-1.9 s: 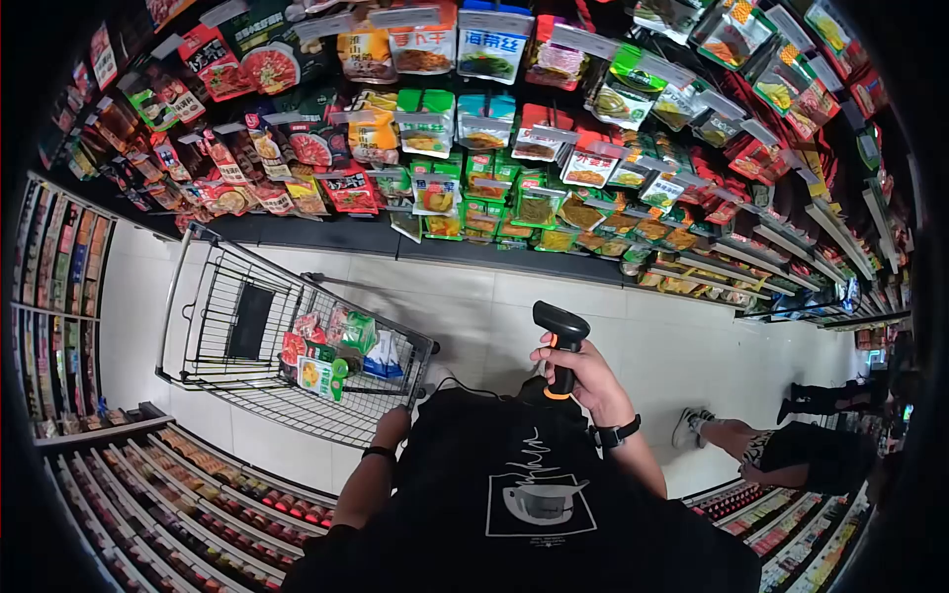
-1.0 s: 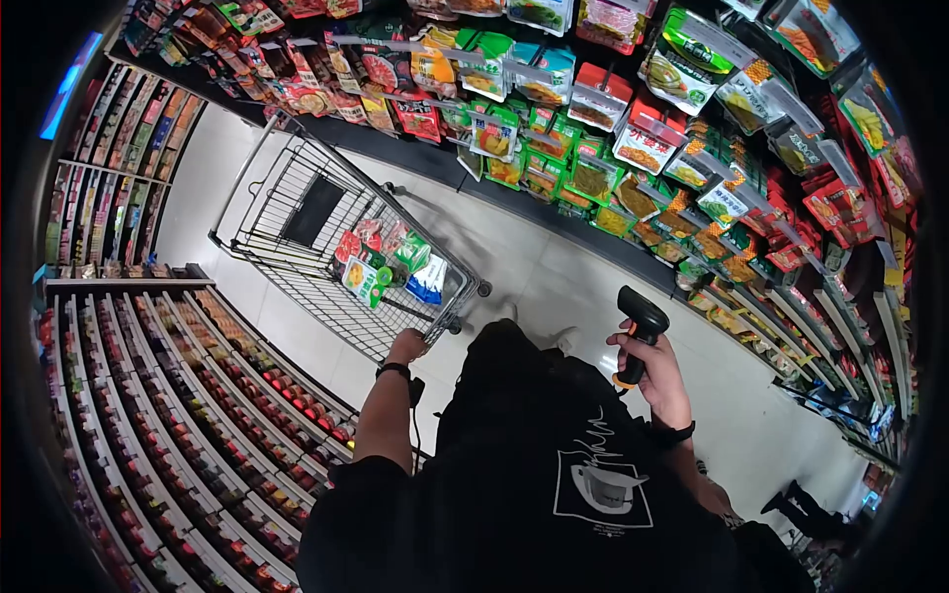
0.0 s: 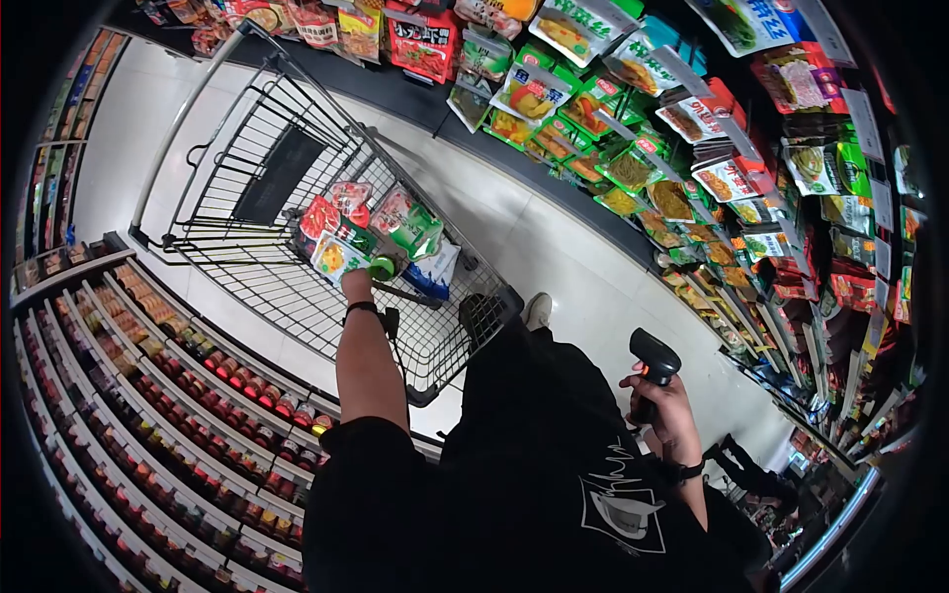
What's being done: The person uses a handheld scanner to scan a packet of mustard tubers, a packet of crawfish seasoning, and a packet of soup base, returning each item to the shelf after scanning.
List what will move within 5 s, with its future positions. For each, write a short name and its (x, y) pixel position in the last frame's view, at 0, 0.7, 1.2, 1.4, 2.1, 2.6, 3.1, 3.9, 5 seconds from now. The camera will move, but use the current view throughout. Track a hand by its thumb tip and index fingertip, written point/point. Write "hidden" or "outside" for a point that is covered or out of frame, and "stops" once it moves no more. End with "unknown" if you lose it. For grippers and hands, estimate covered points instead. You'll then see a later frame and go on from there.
black handheld barcode scanner: (654, 362) (635, 348) (638, 346) (643, 346) (676, 326) (716, 365) (705, 411) (683, 404) (704, 369)
green and white mustard tuber packet: (338, 261) (337, 259) (331, 252) (324, 259) (568, 392) (705, 430) (624, 419) (641, 466) (644, 431)
left hand: (367, 281)/(360, 273) (357, 277)/(362, 275) (339, 259)/(343, 261) (313, 264)/(319, 266) (505, 315)/(496, 287) (669, 346)/(659, 301) (616, 321)/(632, 327) (637, 363)/(648, 366) (588, 365)/(581, 366)
right hand: (637, 383)/(637, 369) (617, 367)/(621, 353) (622, 368)/(624, 354) (624, 366)/(625, 353) (654, 349)/(647, 326) (681, 398)/(698, 351) (681, 444)/(686, 422) (673, 433)/(670, 429) (681, 395)/(680, 381)

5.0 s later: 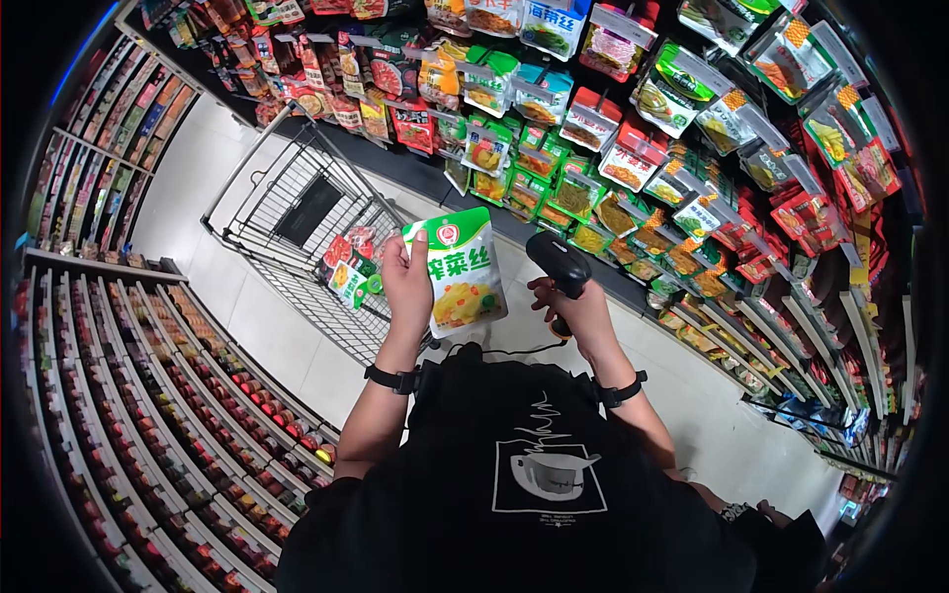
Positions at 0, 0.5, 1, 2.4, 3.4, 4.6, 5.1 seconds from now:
black handheld barcode scanner: (559, 267) (517, 277) (522, 256) (470, 238) (592, 173) (631, 190) (625, 195)
green and white mustard tuber packet: (457, 271) (463, 303) (465, 280) (437, 212) (479, 138) (475, 101) (477, 93)
left hand: (419, 234)/(424, 244) (417, 277)/(426, 269) (454, 308)/(454, 287) (438, 208)/(434, 192) (462, 130)/(460, 132) (454, 88)/(460, 83) (456, 82)/(462, 73)
right hand: (541, 292)/(537, 281) (505, 314)/(512, 306) (499, 296)/(503, 265) (479, 260)/(480, 233) (603, 189)/(596, 172) (635, 208)/(633, 186) (627, 210)/(628, 191)

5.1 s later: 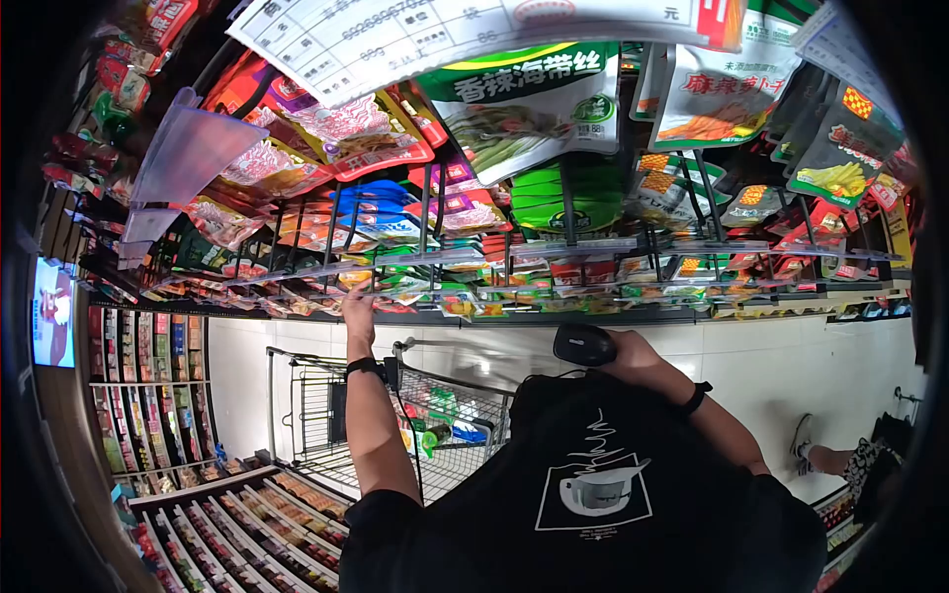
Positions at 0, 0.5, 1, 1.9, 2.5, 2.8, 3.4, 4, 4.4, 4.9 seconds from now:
black handheld barcode scanner: (584, 345) (587, 338) (584, 332) (589, 332) (577, 355) (542, 382) (483, 448) (540, 460) (570, 463) (565, 467)
left hand: (374, 292)/(374, 278) (377, 288)/(375, 277) (376, 286)/(376, 277) (379, 280)/(373, 270) (407, 337)/(402, 335) (424, 430)/(421, 424) (448, 482)/(445, 479) (442, 458)/(439, 449) (420, 440)/(426, 443) (420, 440)/(420, 446)
right hand: (591, 366)/(587, 334) (595, 360)/(587, 328) (596, 354)/(585, 323) (594, 353)/(590, 321) (579, 378)/(575, 351) (553, 402)/(545, 379) (490, 470)/(487, 458) (534, 479)/(538, 474) (560, 482)/(563, 475) (555, 485)/(559, 479)

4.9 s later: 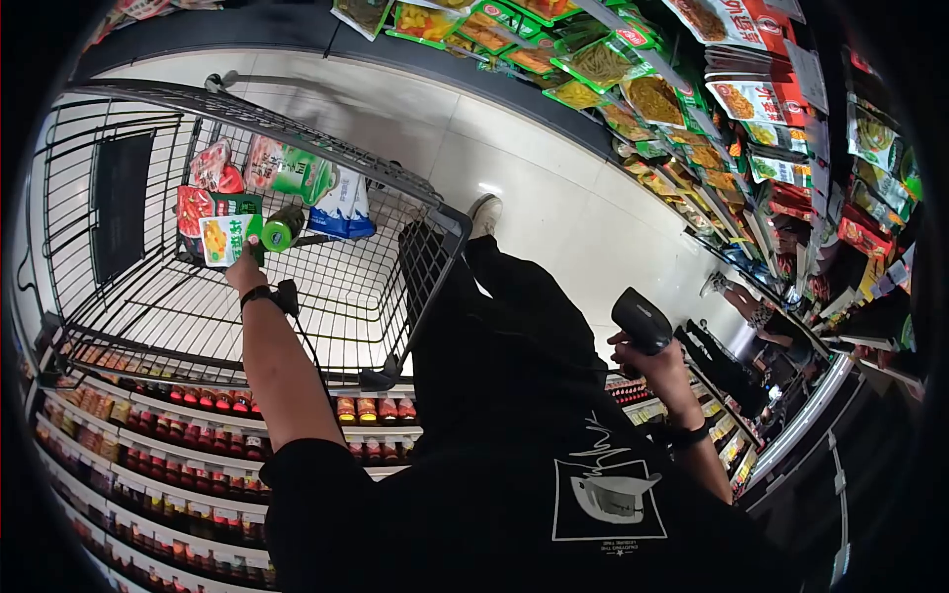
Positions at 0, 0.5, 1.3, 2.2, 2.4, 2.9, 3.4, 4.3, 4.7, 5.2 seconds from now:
black handheld barcode scanner: (641, 322) (658, 336) (739, 297) (791, 256) (795, 249) (815, 255) (806, 253) (808, 348) (785, 359) (793, 355)
green and white mustard tuber packet: (230, 239) (223, 250) (300, 311) (790, 306) (796, 294) (823, 262) (814, 248) (832, 384) (836, 401) (827, 371)
left hand: (246, 241)/(243, 252) (237, 260)/(231, 265) (289, 396)/(247, 357) (800, 287)/(791, 280) (815, 280)/(799, 261) (802, 292)/(803, 254) (812, 260)/(804, 232) (845, 323)/(826, 339) (849, 374)/(824, 361) (836, 344)/(813, 341)
right hand: (621, 349)/(619, 337) (635, 364)/(632, 353) (720, 324)/(715, 310) (784, 290)/(778, 261) (785, 280)/(779, 258) (810, 271)/(808, 250) (802, 279)/(788, 264) (802, 380)/(787, 367) (778, 391)/(763, 377) (786, 386)/(770, 375)

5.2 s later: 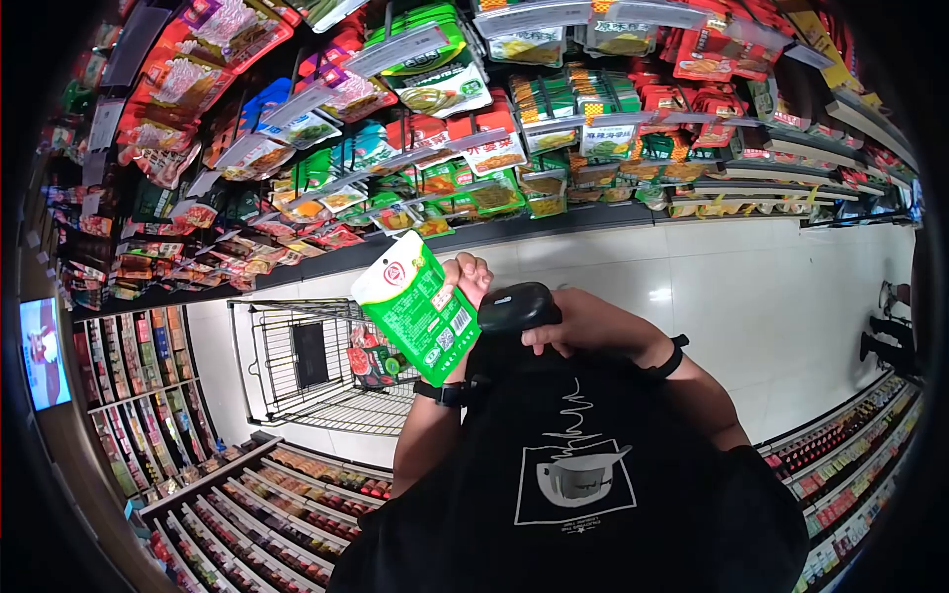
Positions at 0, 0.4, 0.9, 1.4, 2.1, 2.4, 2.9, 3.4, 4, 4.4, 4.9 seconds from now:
black handheld barcode scanner: (516, 308) (524, 306) (519, 306) (515, 302) (556, 247) (556, 246) (556, 250) (557, 253) (560, 255) (560, 257) (566, 247)
green and white mustard tuber packet: (417, 307) (427, 301) (425, 303) (419, 303) (449, 250) (452, 253) (451, 254) (449, 257) (451, 260) (453, 260) (522, 307)
left hand: (428, 283)/(450, 293) (443, 277)/(461, 285) (438, 279)/(459, 286) (431, 278)/(453, 287) (415, 255)/(427, 256) (418, 255)/(431, 259) (416, 260)/(430, 263) (414, 264)/(429, 265) (414, 265)/(431, 265) (418, 265)/(433, 264) (497, 289)/(494, 294)
right hand: (524, 340)/(536, 340) (535, 336)/(541, 333) (529, 337)/(540, 336) (525, 336)/(538, 336) (550, 280)/(551, 276) (550, 277)/(551, 273) (549, 282)/(552, 279) (551, 284)/(554, 286) (552, 286)/(555, 286) (552, 287)/(554, 287) (556, 283)/(550, 268)

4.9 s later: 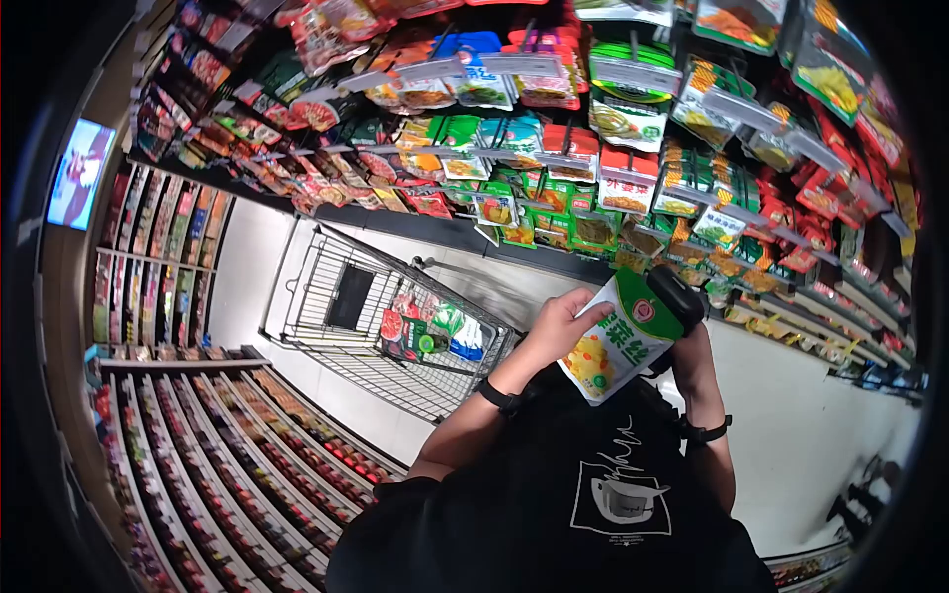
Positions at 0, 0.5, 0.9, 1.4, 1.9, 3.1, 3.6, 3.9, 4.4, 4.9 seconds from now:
black handheld barcode scanner: (675, 299) (628, 280) (545, 281) (480, 277) (432, 292) (537, 233) (556, 230) stops
green and white mustard tuber packet: (618, 335) (567, 336) (516, 337) (450, 317) (403, 318) (454, 184) (457, 165) stops
left hand: (607, 309)/(599, 314) (555, 330)/(546, 322) (521, 364)/(508, 336) (458, 364)/(430, 321) (427, 351)/(377, 303) (447, 165)/(447, 168) (439, 158)/(440, 151) (437, 163)/(438, 155) (438, 162)/(439, 154) (441, 154)/(441, 149)
right hand: (655, 326)/(652, 312) (606, 321)/(612, 290) (533, 330)/(530, 298) (461, 307)/(473, 283) (416, 325)/(426, 300) (532, 255)/(542, 247) (552, 252)/(559, 244) stops

